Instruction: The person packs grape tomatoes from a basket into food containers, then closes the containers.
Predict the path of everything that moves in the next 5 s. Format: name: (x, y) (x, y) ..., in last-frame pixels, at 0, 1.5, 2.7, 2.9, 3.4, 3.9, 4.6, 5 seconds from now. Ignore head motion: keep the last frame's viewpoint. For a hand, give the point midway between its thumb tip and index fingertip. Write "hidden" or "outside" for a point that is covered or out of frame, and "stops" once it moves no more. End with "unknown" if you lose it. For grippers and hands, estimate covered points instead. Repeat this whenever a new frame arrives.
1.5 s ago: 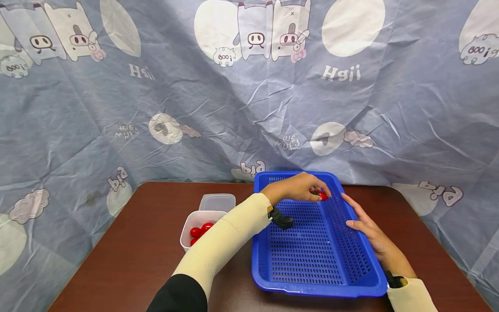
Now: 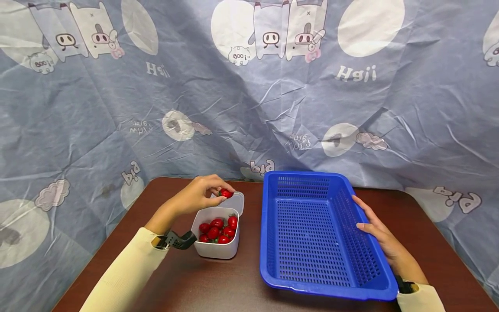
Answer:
red grape tomato: (226, 193) (205, 227) stops
left hand: (234, 197) (214, 231) (212, 227) (210, 227) (203, 224) (194, 215) (184, 189) (193, 173)
right hand: (364, 211) (364, 211) (369, 211) (376, 211) (395, 205) (394, 183) (325, 156) (283, 150)

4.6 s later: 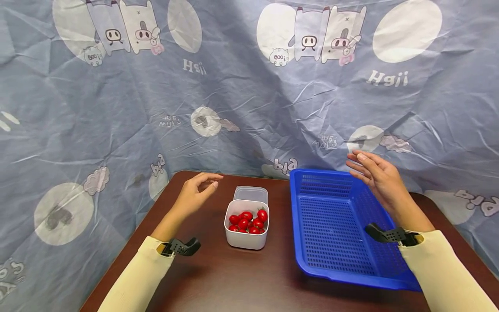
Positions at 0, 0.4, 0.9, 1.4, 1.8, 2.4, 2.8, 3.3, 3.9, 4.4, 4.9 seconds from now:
translucent square container lid: (251, 197) (251, 197) (251, 197) (251, 197) (251, 197) (251, 197) (251, 195) (251, 191) (253, 182) (253, 184) (249, 188)
left hand: (225, 182) (229, 167) (231, 161) (236, 171) (237, 175) (239, 177) (240, 176) (240, 171) (242, 164) (242, 165) (239, 179)
right hand: (363, 155) (320, 148) (285, 150) (270, 165) (270, 175) (269, 177) (270, 176) (272, 169) (275, 160) (278, 164) (279, 177)

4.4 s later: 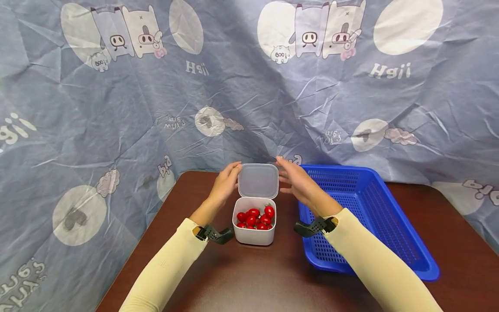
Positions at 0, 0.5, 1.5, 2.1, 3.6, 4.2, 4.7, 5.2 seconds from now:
translucent square container lid: (258, 181) (255, 185) (253, 205) (254, 211) stops
left hand: (247, 163) (245, 177) (234, 206) (231, 214) (237, 215) (255, 211) (258, 214) (258, 215)
right hand: (282, 161) (283, 174) (286, 206) (287, 216) (284, 218) (269, 212) (271, 216) (273, 217)

